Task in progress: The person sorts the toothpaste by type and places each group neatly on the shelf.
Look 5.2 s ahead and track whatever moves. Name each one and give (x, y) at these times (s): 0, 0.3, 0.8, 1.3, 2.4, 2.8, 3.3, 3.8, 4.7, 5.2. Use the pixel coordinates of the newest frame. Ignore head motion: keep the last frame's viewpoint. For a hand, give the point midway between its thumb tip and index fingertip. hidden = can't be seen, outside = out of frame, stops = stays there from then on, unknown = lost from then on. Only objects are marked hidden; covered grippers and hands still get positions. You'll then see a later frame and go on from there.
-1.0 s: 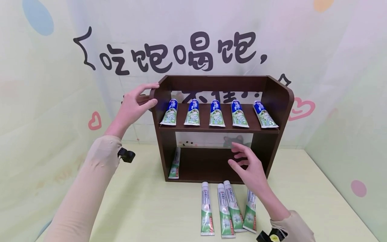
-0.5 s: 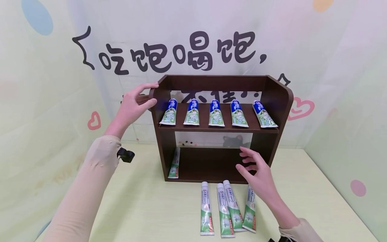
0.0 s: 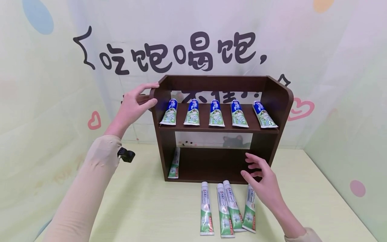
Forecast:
right hand: (237, 162) (237, 167) (239, 176) (241, 183) (242, 197) (239, 199) stops

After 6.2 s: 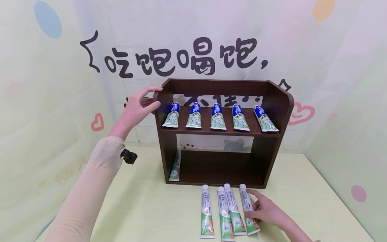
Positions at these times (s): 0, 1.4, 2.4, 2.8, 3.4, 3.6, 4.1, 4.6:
green and white toothpaste tube: (248, 210) (241, 197) (225, 181) (219, 176) (213, 172) (211, 171) (206, 168) (203, 166)
right hand: (238, 201) (235, 191) (219, 176) (214, 172) (208, 167) (206, 166) (203, 164) (199, 162)

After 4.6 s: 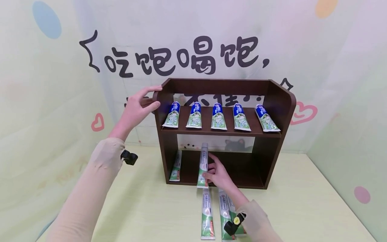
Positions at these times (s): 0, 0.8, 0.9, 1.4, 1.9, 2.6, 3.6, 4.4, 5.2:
green and white toothpaste tube: (203, 166) (194, 160) (194, 160) (193, 162) (192, 165) stops
right hand: (200, 162) (190, 158) (190, 158) (189, 160) (187, 163) (185, 164) (185, 167) stops

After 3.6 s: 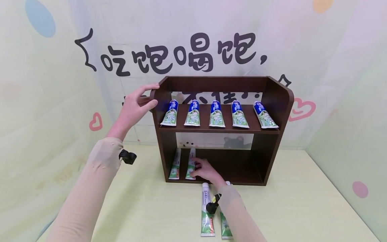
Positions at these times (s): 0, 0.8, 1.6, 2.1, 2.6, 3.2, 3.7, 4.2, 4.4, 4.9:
right hand: (184, 165) (184, 167) (185, 168) (185, 168) (185, 168) (186, 167) (190, 163) (196, 161) (201, 161) (213, 165)

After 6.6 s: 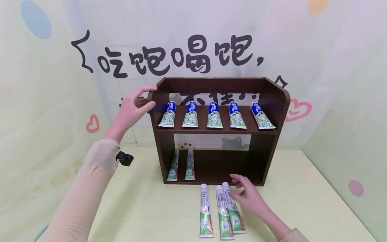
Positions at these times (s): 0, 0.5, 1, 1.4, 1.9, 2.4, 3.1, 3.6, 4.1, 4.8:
green and white toothpaste tube: (232, 208) (232, 208) (232, 208) (232, 208) (231, 208) (231, 208) (231, 202) (227, 194) (221, 185) (215, 174)
right hand: (223, 184) (223, 189) (222, 194) (221, 196) (219, 198) (219, 197) (219, 189) (217, 181) (213, 173) (208, 163)

